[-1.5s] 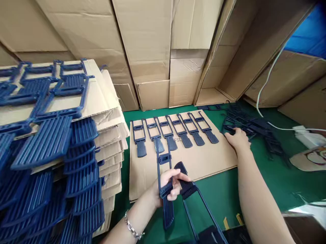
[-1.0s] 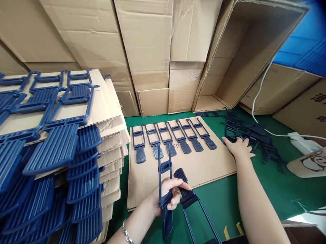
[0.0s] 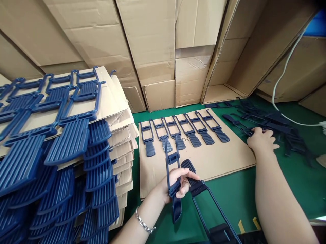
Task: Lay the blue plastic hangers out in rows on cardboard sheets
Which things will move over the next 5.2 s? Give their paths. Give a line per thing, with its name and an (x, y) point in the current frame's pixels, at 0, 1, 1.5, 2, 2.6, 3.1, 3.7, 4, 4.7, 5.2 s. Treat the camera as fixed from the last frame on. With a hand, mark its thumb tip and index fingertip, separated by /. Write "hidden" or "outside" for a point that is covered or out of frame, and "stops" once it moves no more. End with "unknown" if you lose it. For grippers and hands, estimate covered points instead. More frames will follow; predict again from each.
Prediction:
blue plastic hanger: (174, 180) (173, 178) (172, 178) (172, 177) (173, 177) (179, 185) (183, 188) (180, 185) (160, 178) (176, 196)
blue plastic hanger: (206, 205) (206, 200) (207, 202) (206, 201) (208, 199) (213, 211) (212, 209) (211, 207) (214, 187) (204, 188)
blue plastic hanger: (243, 129) (254, 114) (256, 116) (255, 111) (230, 119) (198, 170) (204, 181) (201, 178) (183, 163) (205, 190)
blue plastic hanger: hidden (288, 106) (298, 115) (297, 116) (261, 114) (197, 134) (223, 119) (218, 123) (228, 150) (229, 170)
left hand: (188, 169)/(199, 180) (185, 167)/(197, 177) (186, 166)/(197, 175) (185, 165)/(197, 175) (184, 162)/(197, 173) (199, 181)/(199, 183) (205, 197)/(207, 202) (201, 191)/(207, 193) (184, 173)/(189, 157) (198, 182)/(209, 204)
right hand: (252, 134)/(253, 130) (264, 124)/(271, 117) (274, 123)/(268, 121) (277, 122)/(273, 120) (255, 123)/(246, 123) (206, 146)/(202, 147) (215, 126)/(211, 122) (219, 121)/(207, 125) (245, 149)/(211, 153) unknown

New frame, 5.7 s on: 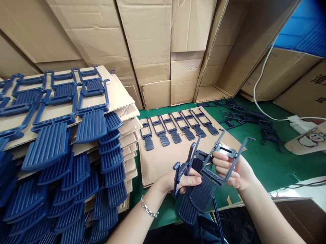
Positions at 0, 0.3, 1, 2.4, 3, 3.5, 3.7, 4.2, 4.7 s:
blue plastic hanger: (182, 173) (177, 171) (177, 168) (176, 164) (172, 162) (168, 159) (166, 161) (166, 164) (166, 165)
blue plastic hanger: (208, 220) (214, 209) (212, 212) (194, 189) (197, 183) (199, 177) (205, 178) (235, 172) (215, 149)
blue plastic hanger: (196, 186) (195, 175) (190, 170) (187, 163) (185, 161) (180, 156) (181, 155) (184, 160) (184, 162)
blue plastic hanger: (218, 169) (214, 163) (206, 157) (226, 146) (223, 142) stops
left hand: (203, 179)/(202, 184) (198, 164)/(201, 180) (200, 166)/(197, 173) (189, 165)/(196, 167) (184, 160)/(193, 161) (180, 157)/(188, 153) (180, 155)/(186, 151) (180, 160)/(187, 160) (183, 164)/(184, 166)
right hand: (220, 145)/(227, 162) (220, 146)/(224, 155) (202, 139)/(202, 143) (223, 149)/(232, 143) (222, 144)/(229, 137) (216, 147)/(217, 140) (198, 167)/(195, 152) (207, 166)/(214, 151) (214, 155)/(223, 145)

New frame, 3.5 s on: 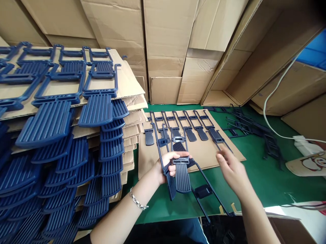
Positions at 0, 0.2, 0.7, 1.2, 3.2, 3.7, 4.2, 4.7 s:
blue plastic hanger: (166, 157) (164, 159) (164, 162) (164, 163) (170, 167) (168, 168) (156, 164) (168, 179)
blue plastic hanger: (199, 182) (204, 183) (239, 182) (216, 155) (211, 152) stops
blue plastic hanger: (180, 156) (180, 155) (183, 161) (184, 163) (187, 164) (186, 163) (180, 164) (193, 191)
left hand: (179, 157)/(188, 154) (179, 155)/(187, 153) (180, 160)/(187, 162) (181, 165)/(183, 168) (185, 169)/(189, 171) (184, 167)/(188, 170) (171, 165)/(169, 172) (179, 194)/(180, 204)
right hand: (217, 154)/(218, 146) (196, 171)/(195, 155) (207, 171)/(215, 157) (213, 161)/(223, 152) unknown

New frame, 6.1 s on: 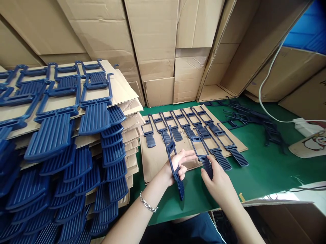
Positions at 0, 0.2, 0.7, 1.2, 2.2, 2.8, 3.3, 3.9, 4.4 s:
blue plastic hanger: (174, 163) (174, 161) (173, 163) (172, 162) (171, 165) (186, 157) stops
right hand: (204, 168)/(207, 156) (204, 170)/(207, 159) (206, 166)/(207, 157) (204, 164)/(205, 156) (186, 187)/(183, 169) (192, 176)/(188, 161) (189, 174)/(190, 162) (188, 174)/(190, 161) (187, 173)/(190, 160)

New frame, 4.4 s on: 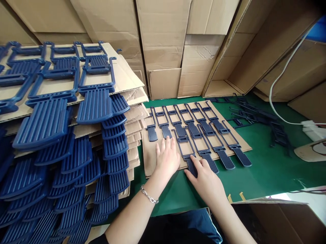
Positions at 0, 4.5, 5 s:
blue plastic hanger: hidden (228, 106) (224, 88)
bunch of blue plastic hangers: hidden (232, 108) (235, 88)
right hand: (188, 168)/(192, 156) (218, 104)/(219, 95) (226, 95)/(229, 79)

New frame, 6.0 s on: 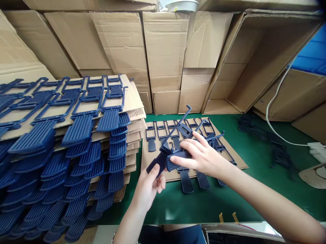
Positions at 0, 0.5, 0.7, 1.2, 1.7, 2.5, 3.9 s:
blue plastic hanger: (171, 141) (170, 151) (159, 165) (149, 171) (150, 170) stops
bunch of blue plastic hangers: (196, 149) (236, 131) (250, 135) (252, 135) (251, 134) (246, 136) hidden
left hand: (159, 164)/(165, 167) (159, 172)/(164, 175) (156, 188)/(156, 189) (152, 190)/(156, 189) (153, 196)/(157, 194) (152, 194)/(157, 192) unknown
right hand: (188, 154)/(169, 159) (212, 137)/(221, 119) (230, 136)/(257, 131) (234, 139)/(263, 130) (232, 139)/(261, 128) (228, 141)/(255, 131) unknown

